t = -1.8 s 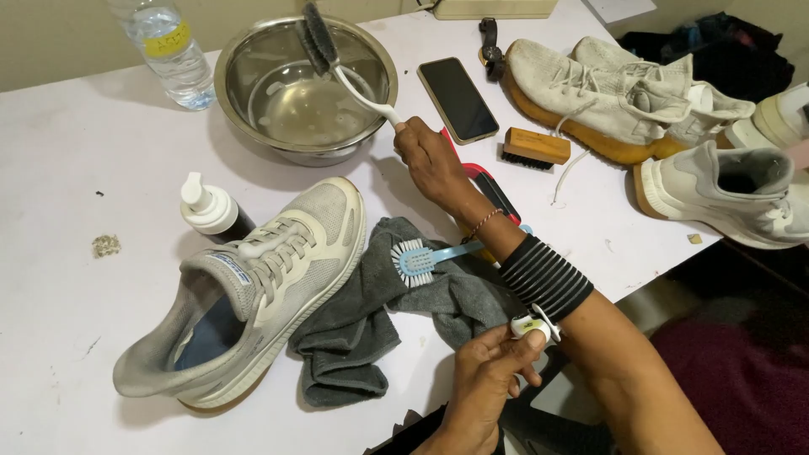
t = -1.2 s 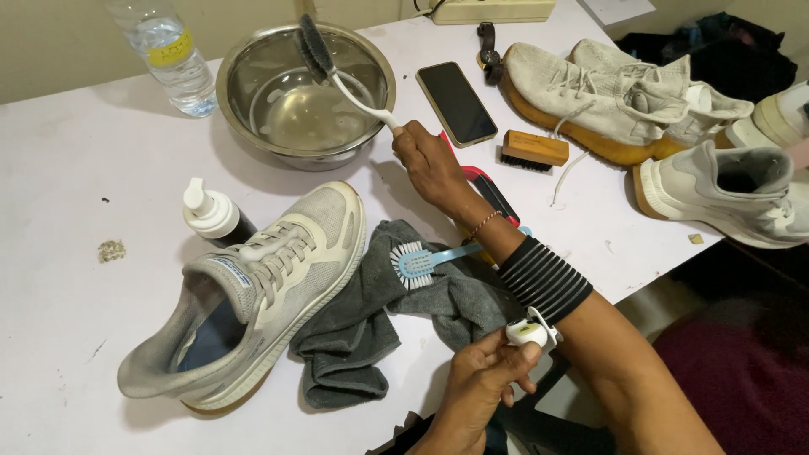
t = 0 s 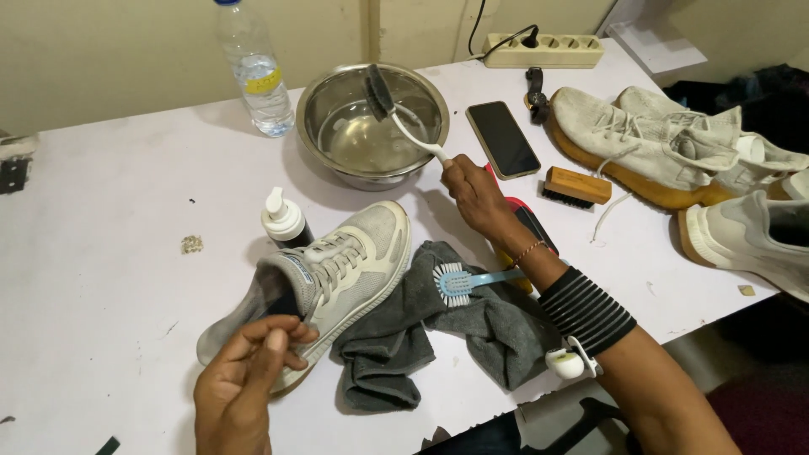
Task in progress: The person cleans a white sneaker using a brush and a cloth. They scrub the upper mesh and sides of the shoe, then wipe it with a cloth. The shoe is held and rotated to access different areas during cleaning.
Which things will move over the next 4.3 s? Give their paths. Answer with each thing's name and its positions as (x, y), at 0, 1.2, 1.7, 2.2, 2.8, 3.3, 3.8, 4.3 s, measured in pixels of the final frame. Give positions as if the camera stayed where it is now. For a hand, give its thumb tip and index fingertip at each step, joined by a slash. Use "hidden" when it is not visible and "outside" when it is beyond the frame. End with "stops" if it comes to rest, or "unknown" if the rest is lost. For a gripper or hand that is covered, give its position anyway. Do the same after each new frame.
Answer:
white-handled brush with grey pad: (399, 124) (424, 133) (426, 136) (413, 146) (420, 153) (418, 157) (423, 159) (425, 150)
left hand: (280, 337)/(293, 324) (334, 295)/(319, 262) (326, 249)/(308, 262) (340, 220)/(297, 245) (327, 228)/(316, 245) (339, 233)/(360, 233) (315, 235)/(335, 234) (323, 224)/(337, 219)
right hand: (448, 160)/(451, 185) (458, 164)/(449, 187) (462, 162)/(463, 194) (444, 172)/(436, 172) (443, 176)/(434, 187) (438, 185)/(445, 192) (439, 181)/(455, 200) (441, 174)/(456, 189)

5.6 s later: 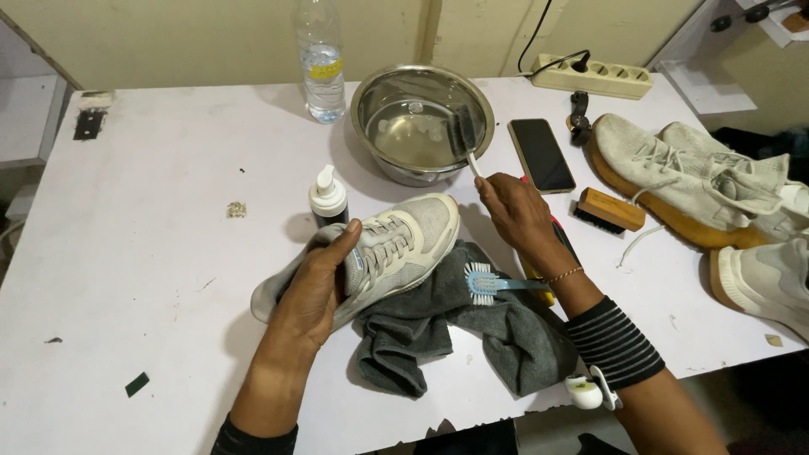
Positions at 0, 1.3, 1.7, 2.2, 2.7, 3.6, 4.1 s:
white-handled brush with grey pad: (470, 157) (449, 245) (433, 274) (419, 264) (419, 261) (421, 258) (430, 269)
left hand: (371, 217)/(378, 216) (361, 296)/(348, 246) (353, 289)/(355, 263) (350, 288)/(362, 260) (355, 291)/(375, 282) (356, 291)/(361, 263) (339, 293)/(348, 274)
right hand: (478, 180)/(483, 196) (463, 266)/(464, 246) (445, 296)/(450, 237) (442, 291)/(421, 253) (442, 291)/(419, 249) (442, 291)/(420, 245) (451, 299)/(431, 261)

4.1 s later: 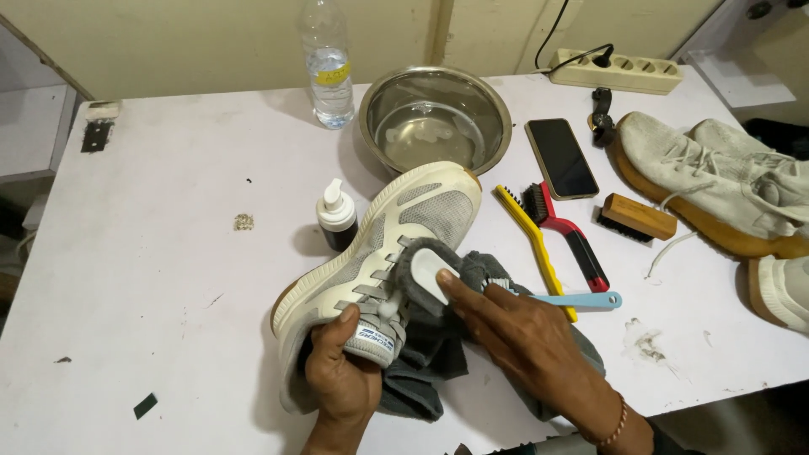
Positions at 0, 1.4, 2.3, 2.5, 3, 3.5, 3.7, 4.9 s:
white-handled brush with grey pad: (445, 284) (441, 271) (432, 286) (413, 267) (420, 278) (421, 289) (439, 292) (408, 267)
left hand: (349, 310)/(359, 289) (328, 299)/(349, 259) (330, 295)/(367, 269) (347, 287)/(368, 263) (348, 292)/(367, 261) (336, 289)/(363, 252) (336, 285)/(367, 260) (315, 294)/(363, 287)
right hand: (468, 316)/(446, 276) (460, 308)/(442, 263) (456, 319)/(433, 280) (437, 302)/(416, 261) (449, 314)/(424, 271) (453, 322)/(425, 283) (463, 326)/(439, 283) (439, 305)/(414, 261)

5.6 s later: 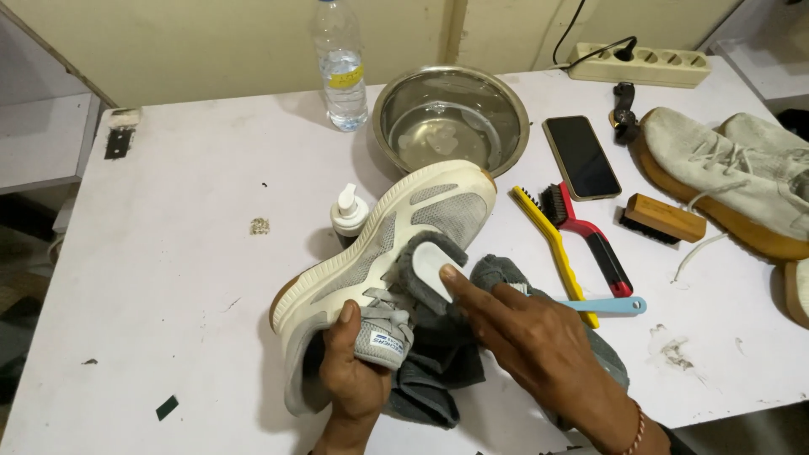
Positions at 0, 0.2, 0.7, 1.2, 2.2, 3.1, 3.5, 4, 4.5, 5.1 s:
white-handled brush with grey pad: (447, 278) (433, 266) (436, 272) (431, 266) (445, 275) (432, 272) (427, 288) (407, 315) (415, 324) (428, 314)
left hand: (347, 306)/(386, 299) (358, 309)/(391, 300) (344, 304)/(388, 299) (337, 310)/(374, 274) (311, 315)/(336, 271) (317, 310)/(364, 283) (333, 310)/(363, 280) (322, 308)/(364, 271) (285, 314)/(347, 244) (314, 318)/(345, 256)
right hand: (474, 316)/(450, 272) (461, 308)/(438, 258) (466, 311)/(442, 268) (457, 307)/(437, 261) (469, 314)/(448, 269) (454, 313)/(437, 268) (454, 328)/(430, 287) (442, 353)/(415, 313) (454, 360)/(420, 320) (465, 351)/(433, 308)

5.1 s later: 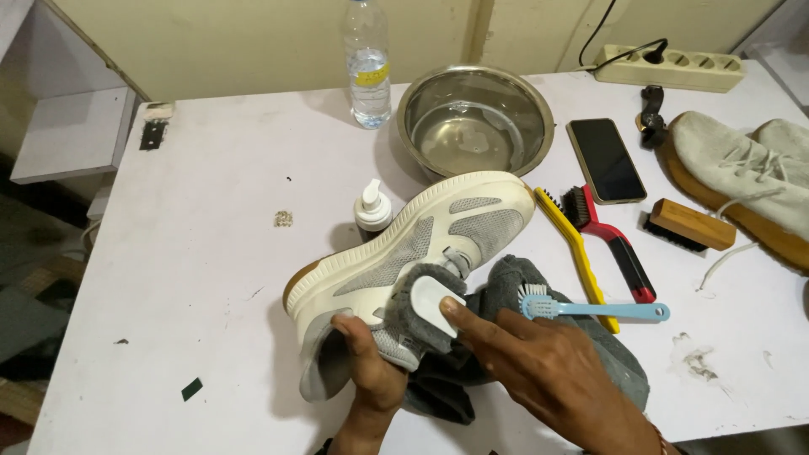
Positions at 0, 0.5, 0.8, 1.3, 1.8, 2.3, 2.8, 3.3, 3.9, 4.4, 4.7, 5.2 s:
white-handled brush with grey pad: (446, 311) (430, 307) (443, 320) (446, 319) (443, 318) (435, 323) (435, 312) (446, 307) (452, 302) (428, 319) (447, 316) (393, 316)
left hand: (335, 309)/(365, 250) (341, 315)/(383, 260) (312, 313)/(351, 254) (312, 312)/(362, 252) (313, 306)/(381, 242) (311, 308)/(382, 242) (321, 302)/(395, 248) (367, 312)/(414, 264) (423, 339)/(420, 298) (421, 325)/(427, 295) (403, 353)/(421, 312) (422, 321)/(422, 312)
right hand: (482, 349)/(452, 304) (470, 353)/(437, 305) (481, 358)/(450, 316) (480, 354)/(450, 312) (479, 359)/(447, 317) (468, 361)/(441, 324) (468, 345)/(442, 312) (482, 345)/(450, 303) (481, 339)/(452, 296) (476, 339)/(425, 314) (488, 339)/(444, 312) (425, 336)/(371, 304)

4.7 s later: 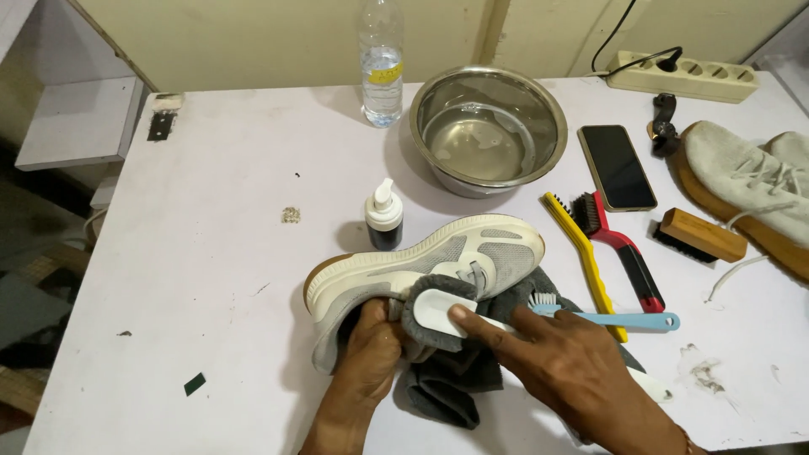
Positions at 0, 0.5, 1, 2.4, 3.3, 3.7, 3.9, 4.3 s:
white and grey mesh sneaker: (415, 278) (422, 276) (418, 278) (430, 272) (426, 269) (416, 269) (435, 272) (414, 268)
white-handled brush with grey pad: (460, 317) (407, 315) (475, 313) (451, 299) (464, 298) (463, 304) (443, 286) (486, 290)
left hand: (414, 352)/(433, 311) (434, 321)/(434, 312) (428, 340)/(437, 289) (443, 338)/(454, 317) (453, 313)/(457, 274) (446, 313)/(448, 265) (444, 328)/(440, 327) (428, 319)/(420, 296)
right hand: (500, 342)/(457, 313) (437, 336)/(385, 302) (513, 350)/(482, 309) (487, 339)/(453, 293) (505, 339)/(463, 289) (505, 346)/(463, 296) (484, 331)/(451, 279) (521, 330)/(490, 283)

